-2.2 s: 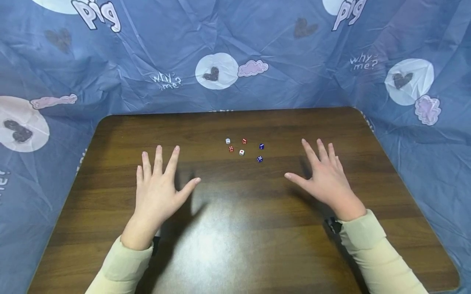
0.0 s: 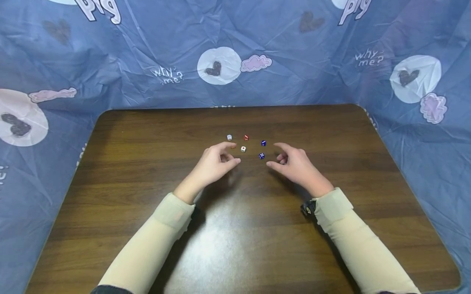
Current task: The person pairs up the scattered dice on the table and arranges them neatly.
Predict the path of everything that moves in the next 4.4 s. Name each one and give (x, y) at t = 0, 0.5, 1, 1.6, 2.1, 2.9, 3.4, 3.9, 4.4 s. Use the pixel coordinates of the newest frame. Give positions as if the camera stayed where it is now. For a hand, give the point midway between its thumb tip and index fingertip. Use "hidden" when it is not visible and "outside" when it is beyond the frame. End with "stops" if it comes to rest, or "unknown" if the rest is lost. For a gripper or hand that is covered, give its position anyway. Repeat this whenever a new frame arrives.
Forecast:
blue die: (262, 156) (262, 156) (262, 156) (263, 155) (262, 155) (258, 164) (252, 175) (244, 180) (242, 178)
left hand: (237, 152) (248, 153) (254, 155) (259, 157) (260, 157) (254, 165) (248, 177) (241, 181) (239, 180)
right hand: (267, 153) (263, 154) (263, 154) (264, 154) (264, 156) (257, 164) (249, 176) (242, 180) (240, 179)

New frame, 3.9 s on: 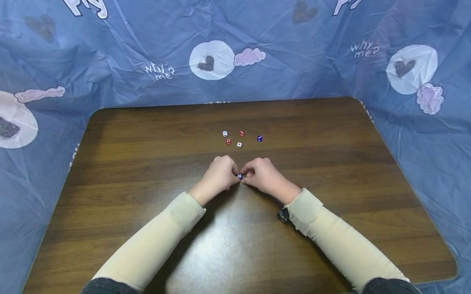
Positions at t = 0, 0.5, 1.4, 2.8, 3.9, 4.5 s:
blue die: (260, 139) (260, 139) (260, 139) (260, 139) (258, 148) (245, 173)
right hand: (238, 176) (236, 176) (235, 176) (259, 141) (253, 149) (241, 173)

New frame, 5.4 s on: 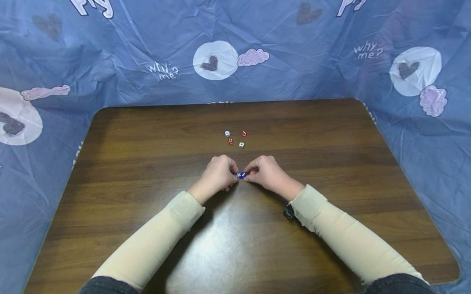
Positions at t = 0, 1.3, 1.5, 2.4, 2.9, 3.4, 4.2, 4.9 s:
red die: (230, 141) (230, 141) (230, 141) (232, 141) (232, 142) (231, 145) (237, 164) (238, 165)
left hand: (236, 177) (237, 173) (233, 161) (231, 143) (231, 144) (231, 148) (236, 166) (237, 167)

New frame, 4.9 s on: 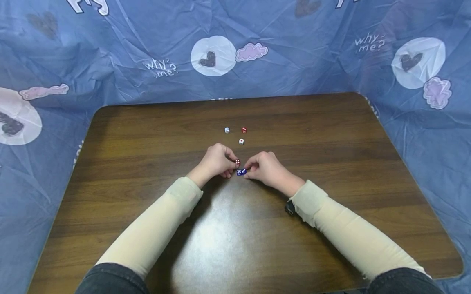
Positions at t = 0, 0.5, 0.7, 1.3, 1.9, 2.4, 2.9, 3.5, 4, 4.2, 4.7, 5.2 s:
right hand: (241, 172) (241, 172) (241, 172) (241, 172) (242, 172) (250, 158) (250, 137) (243, 132) stops

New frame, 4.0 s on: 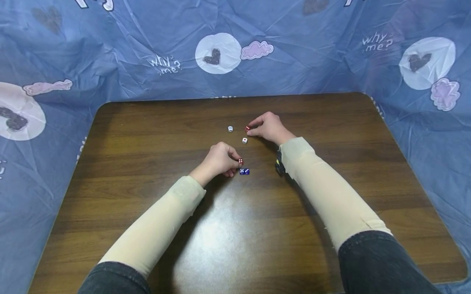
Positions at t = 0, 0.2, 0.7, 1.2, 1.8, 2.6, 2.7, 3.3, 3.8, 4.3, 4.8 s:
red die: (248, 128) (248, 128) (248, 128) (249, 130) (254, 137) (250, 154) (249, 157) (246, 161) stops
right hand: (245, 131) (245, 131) (245, 131) (247, 132) (251, 139) (246, 156) (246, 157) (243, 162) stops

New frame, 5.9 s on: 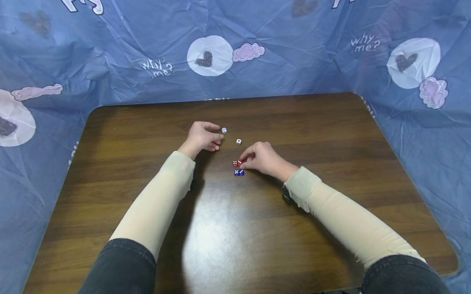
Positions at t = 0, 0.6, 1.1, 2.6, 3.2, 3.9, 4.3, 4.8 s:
white die: (224, 130) (225, 130) (225, 130) (233, 153) stops
left hand: (221, 133) (225, 133) (225, 133) (232, 155) stops
right hand: (237, 164) (237, 164) (237, 163) (237, 164) (237, 164) (241, 154) (239, 144) (236, 143)

